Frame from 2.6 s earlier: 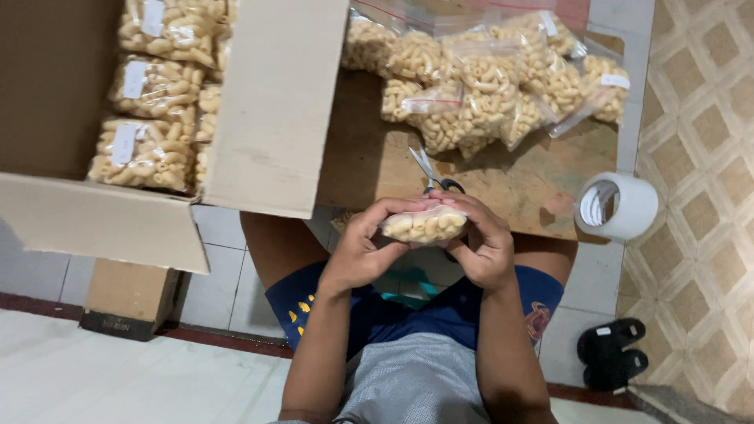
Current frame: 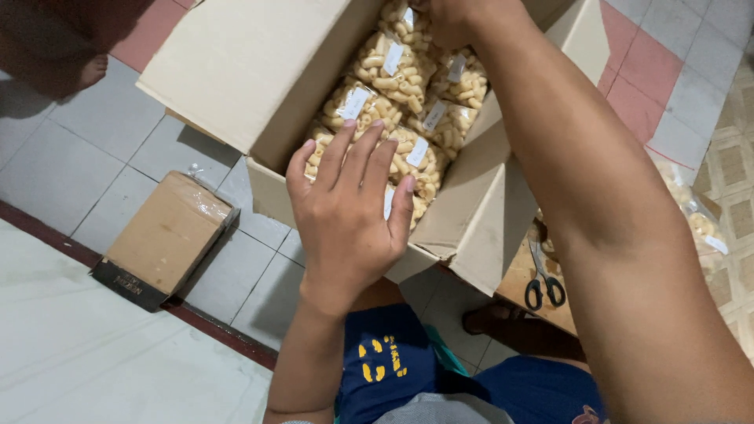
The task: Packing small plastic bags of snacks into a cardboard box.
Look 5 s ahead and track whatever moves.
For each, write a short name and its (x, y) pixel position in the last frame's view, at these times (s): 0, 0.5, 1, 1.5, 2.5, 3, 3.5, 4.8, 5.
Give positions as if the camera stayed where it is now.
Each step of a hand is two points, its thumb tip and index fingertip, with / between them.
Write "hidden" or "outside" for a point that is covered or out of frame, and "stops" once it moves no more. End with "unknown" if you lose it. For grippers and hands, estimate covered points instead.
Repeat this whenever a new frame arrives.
labeled clear snack bag: (408, 24) (403, 21) (413, 16) (437, 35) stops
labeled clear snack bag: (638, 227) (638, 227) (638, 227) (638, 227) (638, 227) (653, 224) (686, 298) (582, 333) (580, 336)
left hand: (409, 176)/(395, 145) (409, 176)/(400, 146) (413, 173)/(406, 149) (419, 177)/(418, 161) (641, 306)/(615, 278) (713, 378)/(718, 373) (666, 348)/(678, 334) (615, 323)/(625, 317) (603, 317)/(613, 316)
right hand: (432, 29)/(421, 13) (434, 37)/(410, 7) (451, 54)/outside outside (677, 292)/(717, 266) (643, 247)/(698, 230) (751, 346)/(709, 293) (611, 321)/(612, 318) (616, 318)/(616, 312)

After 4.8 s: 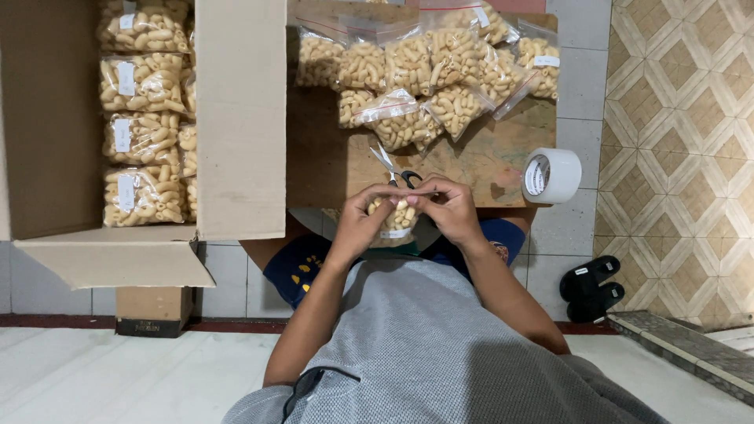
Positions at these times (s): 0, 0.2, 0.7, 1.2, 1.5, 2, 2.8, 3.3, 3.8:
labeled clear snack bag: (395, 217) (394, 219) (398, 215) (404, 208) (408, 208) (415, 216) (405, 177) (418, 179) (430, 166)
left hand: (398, 201)/(405, 192) (392, 200)/(399, 195) (407, 223)/(398, 203) (406, 225)/(398, 185) (414, 231)/(408, 190) (412, 236)/(408, 196) (390, 177)/(387, 155) (373, 180)/(394, 168) (409, 195)/(412, 182)
right hand: (406, 198)/(411, 194) (405, 195)/(408, 188) (420, 182)/(426, 175) (429, 177)/(441, 174) (426, 185)/(437, 163) (431, 188)/(433, 157) (463, 170)/(421, 149) (438, 174)/(441, 146) (455, 150)/(407, 158)

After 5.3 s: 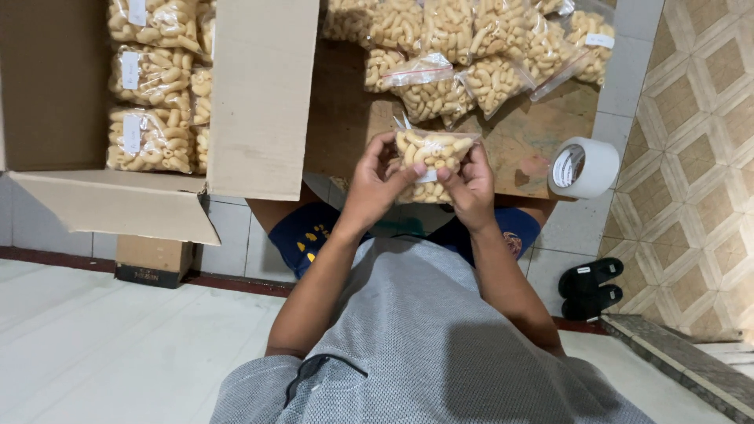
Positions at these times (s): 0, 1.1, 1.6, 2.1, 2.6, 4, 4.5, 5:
labeled clear snack bag: (431, 163) (331, 63) (147, 55) (221, 133) (217, 136) (182, 155) (181, 145) (181, 145)
left hand: (426, 173)/(408, 135) (281, 159)/(172, 111) outside (95, 178)/(46, 125) (94, 180)/(52, 124) (87, 170)/(68, 130) (70, 162)/(66, 135) (405, 133)/(427, 109)
right hand: (441, 168)/(455, 131) (287, 77)/(280, 30) (72, 25)/outside (160, 118)/(170, 121) (152, 143)/(168, 137) (108, 163)/(113, 160) (519, 85)/(512, 75) (559, 127)/(560, 118)

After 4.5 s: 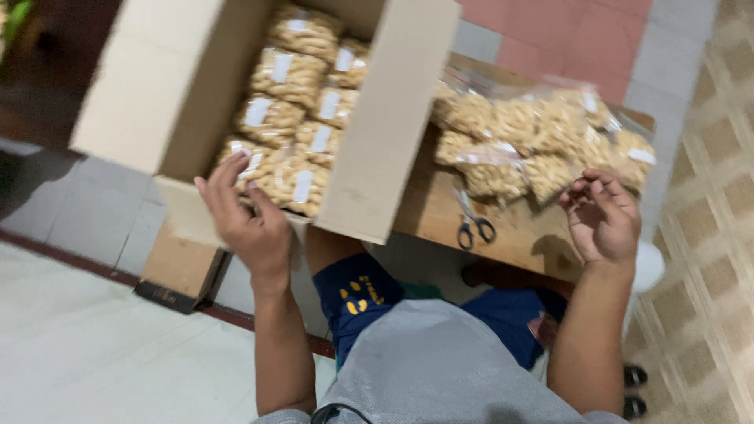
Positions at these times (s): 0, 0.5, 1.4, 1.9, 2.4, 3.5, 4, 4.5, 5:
labeled clear snack bag: (549, 175) (549, 175) (565, 190) (549, 218) (532, 240) (534, 250) (531, 252) (499, 250) (501, 244)
left hand: (245, 184)/(251, 163) (526, 208)/(556, 194) (533, 235)/(551, 219) (550, 201)/(533, 182) (529, 224)/(521, 230) (535, 252)/(533, 231) (529, 238)/(525, 235) (490, 219)/(492, 211) (488, 216)/(498, 209)
right hand: (595, 185)/(587, 176) (620, 224)/(620, 217) (560, 211)/(566, 206) (530, 247)/(556, 221) (533, 247)/(562, 198) (535, 235)/(551, 217) (540, 236)/(552, 225) (519, 247)/(517, 248) (500, 253)/(509, 228)

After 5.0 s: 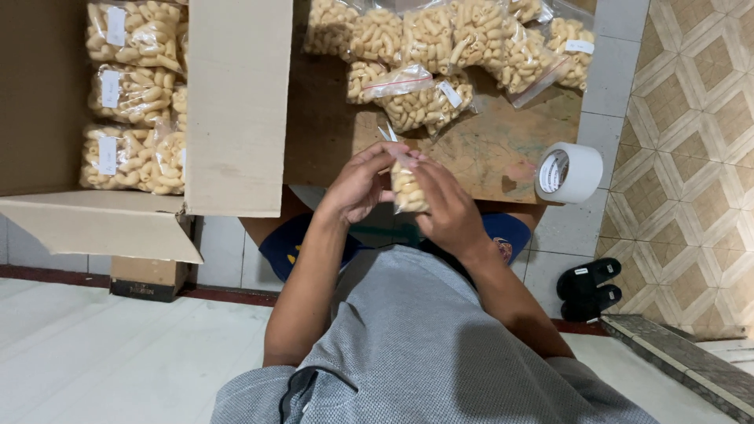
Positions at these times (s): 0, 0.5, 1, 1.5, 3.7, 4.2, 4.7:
labeled clear snack bag: (409, 184) (455, 163) (413, 160) (366, 174) hidden outside outside
left hand: (396, 154)/(408, 143) (444, 185)/(440, 147) (412, 170)/(400, 137) (370, 187)/(363, 151) (112, 186)/(93, 150) (113, 189)/(95, 156) (105, 186)/(93, 151)
right hand: (410, 193)/(409, 165) (476, 166)/(479, 137) (432, 154)/(451, 126) (374, 179)/(357, 144) unknown

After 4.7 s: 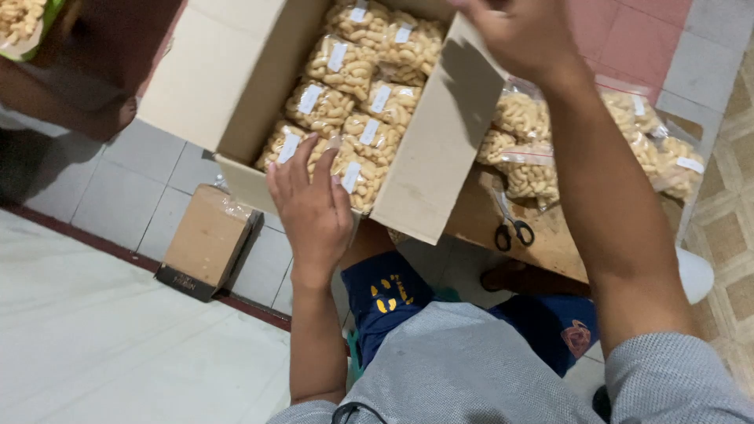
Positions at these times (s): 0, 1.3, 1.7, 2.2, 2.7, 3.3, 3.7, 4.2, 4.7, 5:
labeled clear snack bag: (680, 166) (680, 166) (686, 169) (666, 205) (723, 207) (576, 233) (570, 248) (565, 255) (552, 261) (548, 271)
clear snack bag with red zip: (635, 172) (635, 172) (635, 172) (616, 191) stops
left hand: (333, 180)/(336, 150) (447, 184)/(457, 177) (456, 186)/(465, 180) (453, 185)/(462, 179) (498, 198)/(499, 188) (558, 219)/(552, 208) (558, 230)/(556, 223) (566, 267)/(560, 226) (550, 243)/(553, 238) (559, 252)/(556, 236)

